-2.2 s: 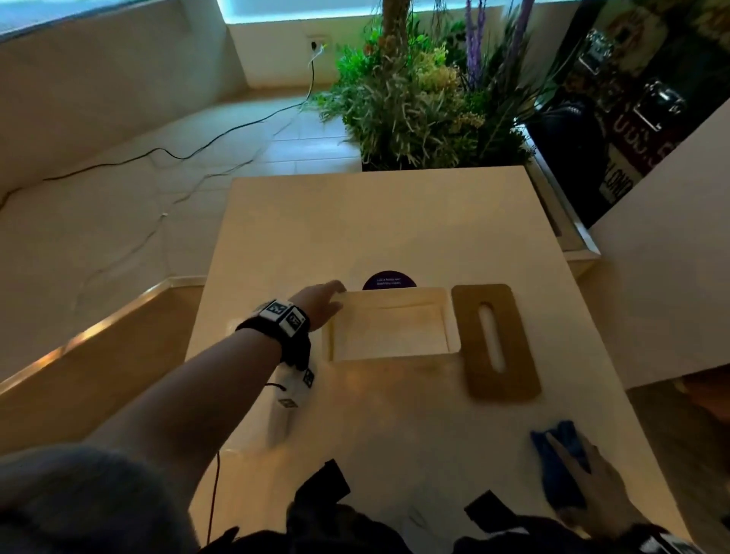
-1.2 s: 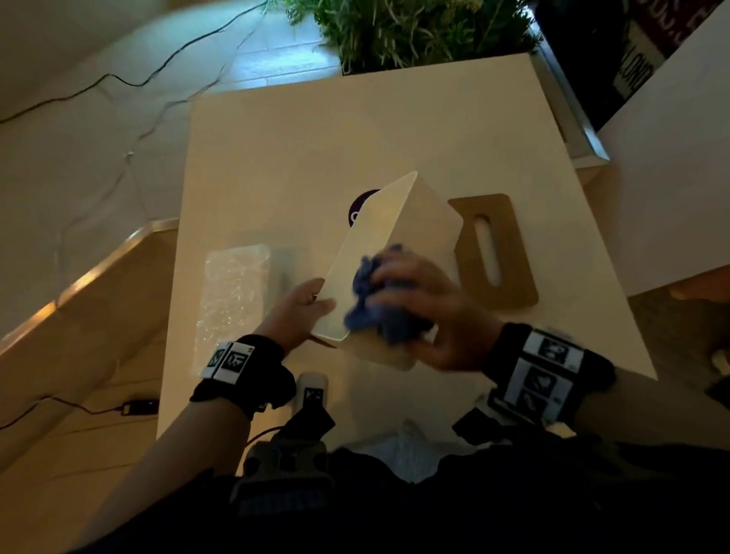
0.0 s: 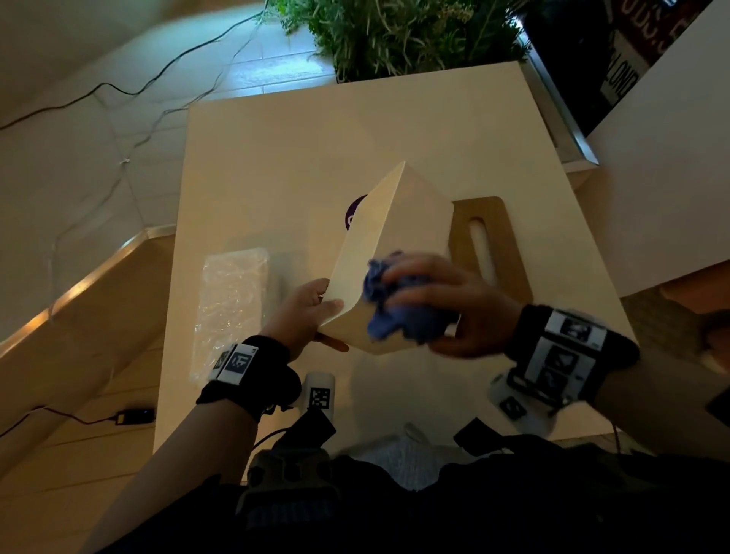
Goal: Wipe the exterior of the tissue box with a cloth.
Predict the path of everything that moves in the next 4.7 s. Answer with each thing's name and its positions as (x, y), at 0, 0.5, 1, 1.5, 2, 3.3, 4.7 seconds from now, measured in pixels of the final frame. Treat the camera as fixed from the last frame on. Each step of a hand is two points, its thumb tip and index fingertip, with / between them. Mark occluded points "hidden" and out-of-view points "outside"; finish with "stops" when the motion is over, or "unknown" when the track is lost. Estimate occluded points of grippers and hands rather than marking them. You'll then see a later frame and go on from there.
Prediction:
white plastic tissue box: (388, 251) (372, 251) (376, 253) (366, 255) (394, 257) (383, 256) (388, 273)
blue cloth: (403, 300) (419, 260) (410, 301) (430, 289) (426, 257) (478, 225) (479, 230)
left hand: (344, 303)/(353, 297) (341, 292)/(345, 292) (336, 296)/(338, 293) (333, 301)/(337, 294) (341, 287)/(352, 286) (317, 307)/(325, 288) (323, 309)/(326, 302)
right hand: (408, 328)/(386, 299) (417, 280)/(404, 242) (404, 321)/(389, 311) (427, 311)/(413, 285) (423, 282)/(413, 239) (458, 224)/(458, 191) (462, 212)/(456, 210)

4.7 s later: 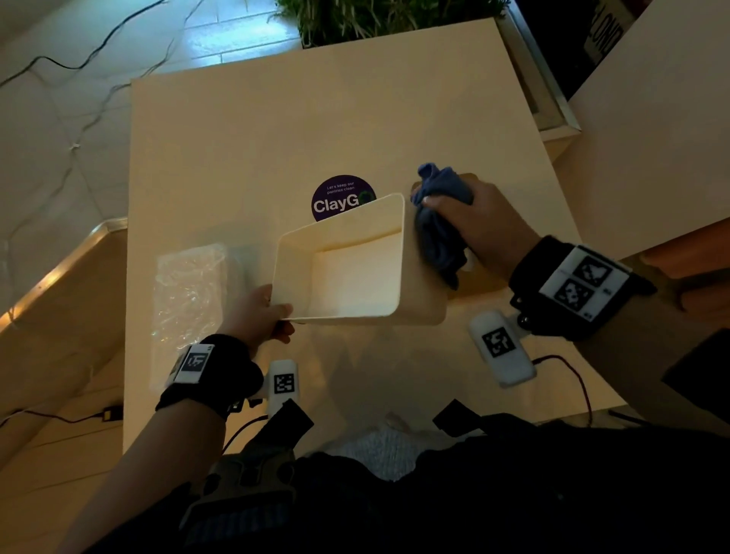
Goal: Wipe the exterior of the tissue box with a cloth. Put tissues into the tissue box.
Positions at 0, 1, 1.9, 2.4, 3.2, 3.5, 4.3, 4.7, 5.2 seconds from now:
white plastic tissue box: (356, 265) (365, 316) (350, 225) (335, 218) (359, 238) stops
blue cloth: (441, 222) (414, 271) (423, 237) (501, 343) (563, 366) (553, 340) stops
clear plastic tissue pack: (190, 311) (190, 311) (190, 311) (190, 311) (190, 311) (190, 311) (188, 316) (181, 314) (154, 317)
left hand: (288, 307)/(292, 298) (291, 263)/(296, 277) (280, 286)/(292, 286) (264, 270)/(273, 271) (292, 266)/(293, 272) (294, 260)/(280, 278) (204, 312)/(174, 282) (208, 311)/(180, 283) (153, 309)/(155, 306)
right hand: (426, 200)/(418, 199) (399, 268)/(389, 257) (395, 249)/(398, 234) (490, 343)/(490, 324) (555, 361)/(570, 345) (553, 334)/(569, 324) (243, 302)/(240, 282) (238, 307)/(233, 302) (237, 304)/(212, 302)

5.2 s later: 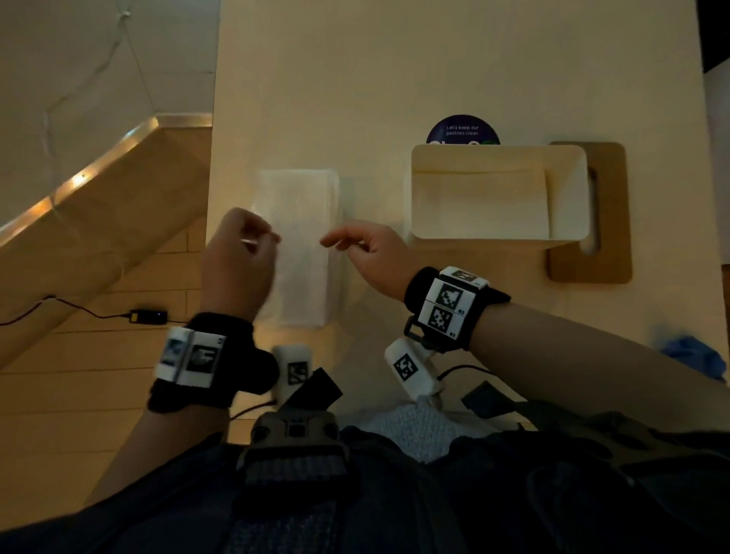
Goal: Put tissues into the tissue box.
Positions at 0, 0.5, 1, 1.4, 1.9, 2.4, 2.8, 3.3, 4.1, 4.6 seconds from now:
clear plastic tissue pack: (297, 247) (292, 250) (241, 250) stops
stack of white tissues: hidden (298, 251) (298, 251) (299, 244) (301, 244) (296, 241) (301, 244) (306, 225) (474, 157) (495, 198)
left hand: (267, 233)/(272, 230) (221, 245)/(216, 242) (260, 267)/(277, 255) (278, 226)/(264, 227) (295, 223)/(276, 223) (298, 242)/(284, 204) (289, 223)/(265, 192) (294, 218)/(274, 192) (423, 160)/(397, 125) (446, 196)/(422, 183)
right hand: (352, 245)/(324, 237) (346, 254)/(344, 254) (327, 236)/(337, 227) (317, 231)/(339, 214) (301, 237)/(335, 208) (294, 249)/(312, 203) (302, 249)/(309, 202) (304, 215)/(311, 196) (550, 156)/(549, 148) (543, 204)/(548, 198)

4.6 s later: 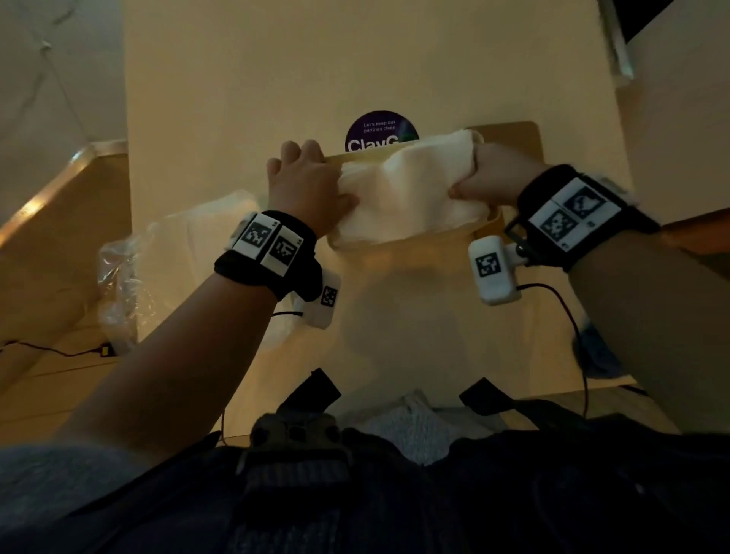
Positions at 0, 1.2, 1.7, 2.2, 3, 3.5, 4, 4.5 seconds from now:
stack of white tissues: (407, 191) (393, 203) (396, 204) (396, 204) (396, 204) (396, 204) (396, 204) hidden
stack of white tissues: hidden hidden (230, 270) (234, 274) (206, 271) (216, 275) (260, 209) (416, 195)
left hand: (355, 196)/(334, 185) (329, 216)/(344, 207) (222, 289)/(214, 265) (218, 271)/(216, 269) (231, 286)/(198, 254) (217, 298)/(212, 253) (220, 256)/(216, 237) (351, 174)/(348, 170)
right hand: (450, 192)/(459, 184) (429, 208)/(413, 169) (256, 279)/(241, 263) (262, 267)/(268, 240) (228, 300)/(221, 258) (227, 306)/(234, 269) (289, 205)/(292, 182) (466, 199)/(472, 169)

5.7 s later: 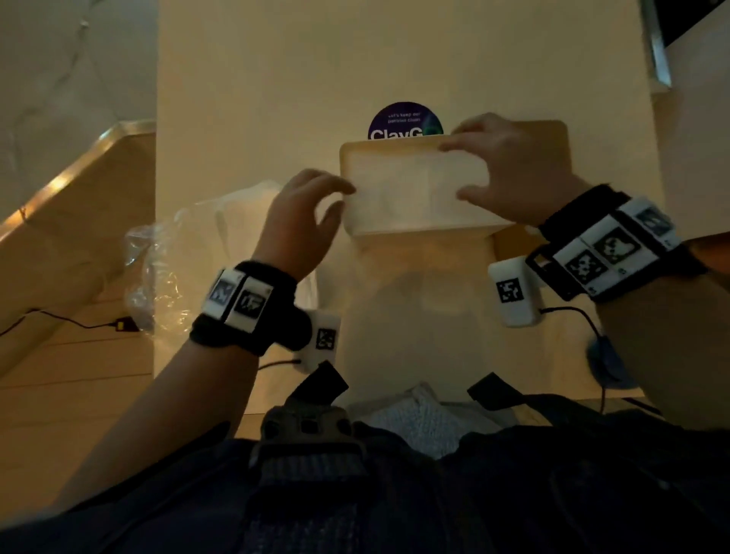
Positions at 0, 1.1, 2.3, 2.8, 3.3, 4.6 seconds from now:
stack of white tissues: (422, 191) (418, 211) (418, 211) hidden hidden hidden
thin stack of white tissues: hidden (259, 256) (374, 186) (428, 187) (428, 187) (436, 186)
left hand: (340, 204)/(352, 191) (253, 254)/(226, 249) (313, 194)/(309, 184) (376, 157)/(382, 150) (393, 199)/(396, 166) (413, 196)/(417, 176)
right hand: (457, 193)/(442, 145) (277, 253)/(283, 236) (423, 170)/(431, 152) (492, 194)/(499, 178) (470, 215)/(463, 191) (494, 142)/(493, 138)

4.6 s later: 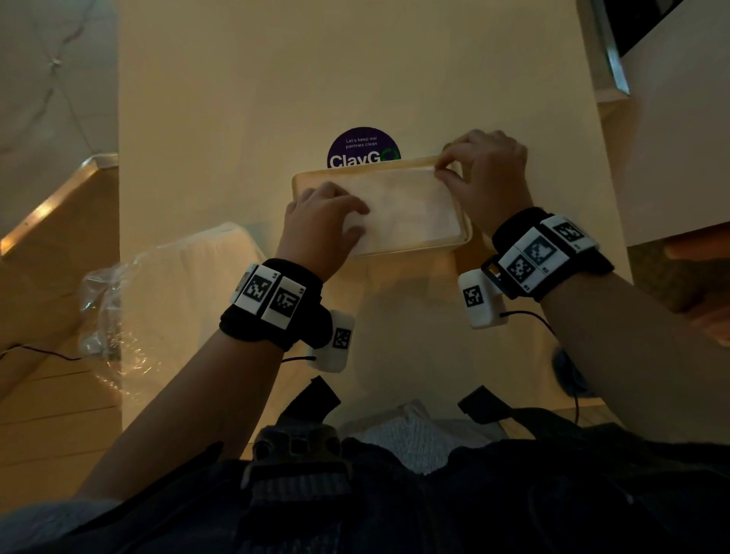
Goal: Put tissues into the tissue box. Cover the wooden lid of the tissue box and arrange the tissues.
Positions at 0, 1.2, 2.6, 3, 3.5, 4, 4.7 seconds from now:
slotted wooden lid: (488, 196) (418, 151) (375, 205) stops
thin stack of white tissues: (388, 210) (386, 219) (376, 207) (376, 207) (376, 207) (376, 207) (369, 209)
left hand: (363, 223)/(368, 203) (359, 210)/(369, 209) (291, 216)/(287, 201) (297, 215)/(296, 211) (295, 177)/(297, 168) (331, 203)/(327, 174) (365, 249)/(353, 222)
right hand: (437, 167)/(437, 163) (444, 222)/(433, 171) (400, 223)/(404, 173) (434, 190)/(456, 146) (429, 188)/(446, 143) (412, 196)/(405, 169) (377, 200)/(374, 197)

